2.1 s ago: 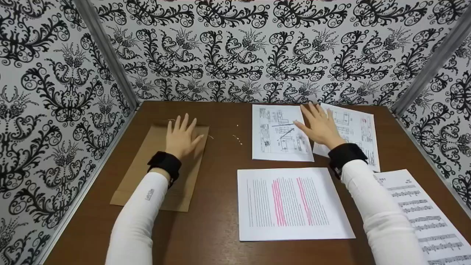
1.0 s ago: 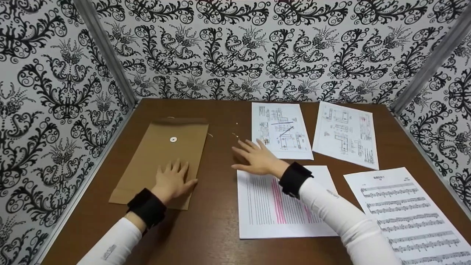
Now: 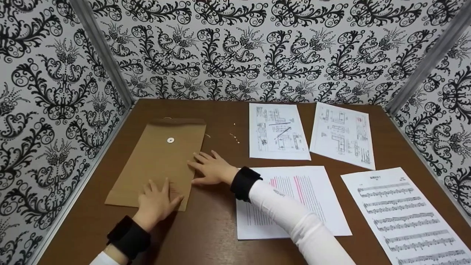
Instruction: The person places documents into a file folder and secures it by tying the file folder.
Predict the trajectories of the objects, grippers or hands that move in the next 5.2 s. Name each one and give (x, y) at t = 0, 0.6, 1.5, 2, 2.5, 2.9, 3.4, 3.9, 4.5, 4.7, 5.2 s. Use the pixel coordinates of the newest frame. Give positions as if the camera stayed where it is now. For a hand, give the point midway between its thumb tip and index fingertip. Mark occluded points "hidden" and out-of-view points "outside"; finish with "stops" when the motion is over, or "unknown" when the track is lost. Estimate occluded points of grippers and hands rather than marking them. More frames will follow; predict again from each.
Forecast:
brown string-tie file folder: (159, 163) (159, 163) (164, 163) (167, 165) (167, 168) (167, 169) (168, 169) (168, 170) (169, 171) (168, 171) (169, 166)
left hand: (175, 190) (175, 190) (170, 187) (168, 187) (169, 192) (170, 195) (170, 195) (169, 195) (163, 190) (162, 186) (161, 178)

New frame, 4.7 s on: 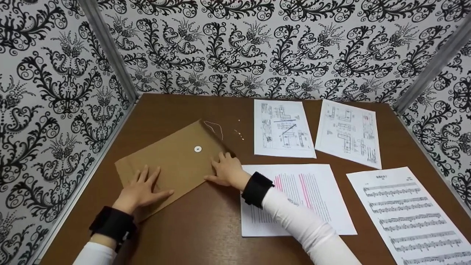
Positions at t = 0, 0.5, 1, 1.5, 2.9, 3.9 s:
left hand: (167, 182) (166, 174) (168, 165) (172, 158) unknown
right hand: (209, 170) (207, 178) (204, 189) (201, 199) (219, 172) (227, 177)

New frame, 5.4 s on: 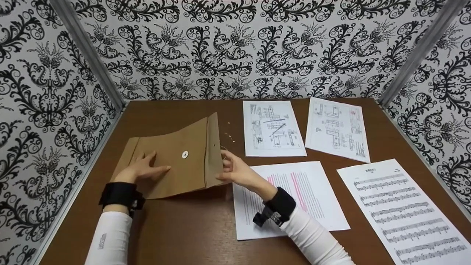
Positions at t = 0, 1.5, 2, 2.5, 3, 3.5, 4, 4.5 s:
left hand: (163, 161) (200, 142) (198, 147) (196, 147) (199, 149) (200, 154) (202, 156) (190, 145)
right hand: (219, 166) (215, 164) (215, 164) (213, 164) (209, 158) stops

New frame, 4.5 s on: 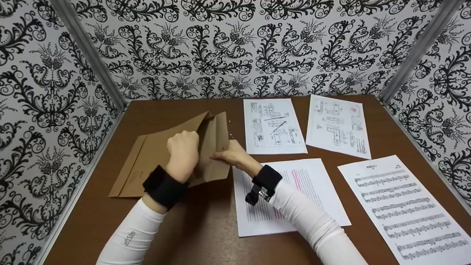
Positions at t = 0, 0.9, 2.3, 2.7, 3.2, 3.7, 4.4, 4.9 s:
left hand: (190, 142) (191, 144) (210, 165) (214, 165) (215, 167) (218, 175) (225, 191) (236, 204)
right hand: (213, 156) (213, 158) (226, 154) (226, 152) (226, 154) (245, 159) (277, 171) (301, 176)

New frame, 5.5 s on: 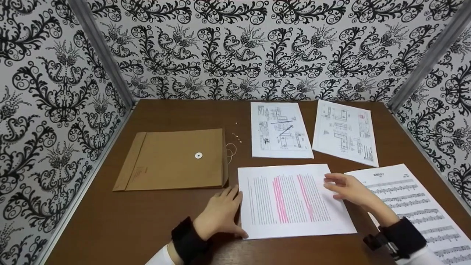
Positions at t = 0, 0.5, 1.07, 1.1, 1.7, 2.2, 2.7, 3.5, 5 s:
pink-highlighted text documents: (291, 200) (291, 200) (292, 200) (292, 200) (292, 199) (293, 199) (294, 198) (296, 193) (280, 159)
left hand: (246, 216) (246, 217) (246, 217) (246, 217) (246, 217) (246, 217) (246, 217) (246, 206) (228, 161)
right hand: (326, 184) (334, 184) (336, 183) (336, 183) (339, 182) (333, 187) (329, 187) (333, 188) (314, 160)

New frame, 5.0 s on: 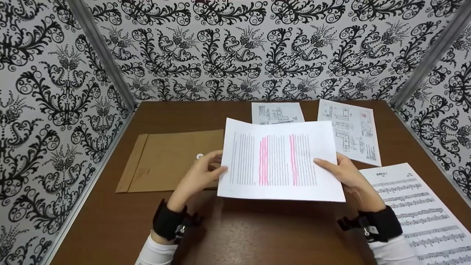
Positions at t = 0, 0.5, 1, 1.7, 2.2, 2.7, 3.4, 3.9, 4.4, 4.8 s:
pink-highlighted text documents: (280, 160) (272, 152) (264, 147) (258, 146) (262, 145) (268, 147) (271, 154) stops
left hand: (229, 162) (221, 156) (215, 152) (210, 151) (214, 156) (222, 162) (226, 170) (220, 173) (220, 181) (222, 181)
right hand: (315, 160) (307, 151) (301, 149) (300, 149) (303, 147) (307, 147) (310, 154) stops

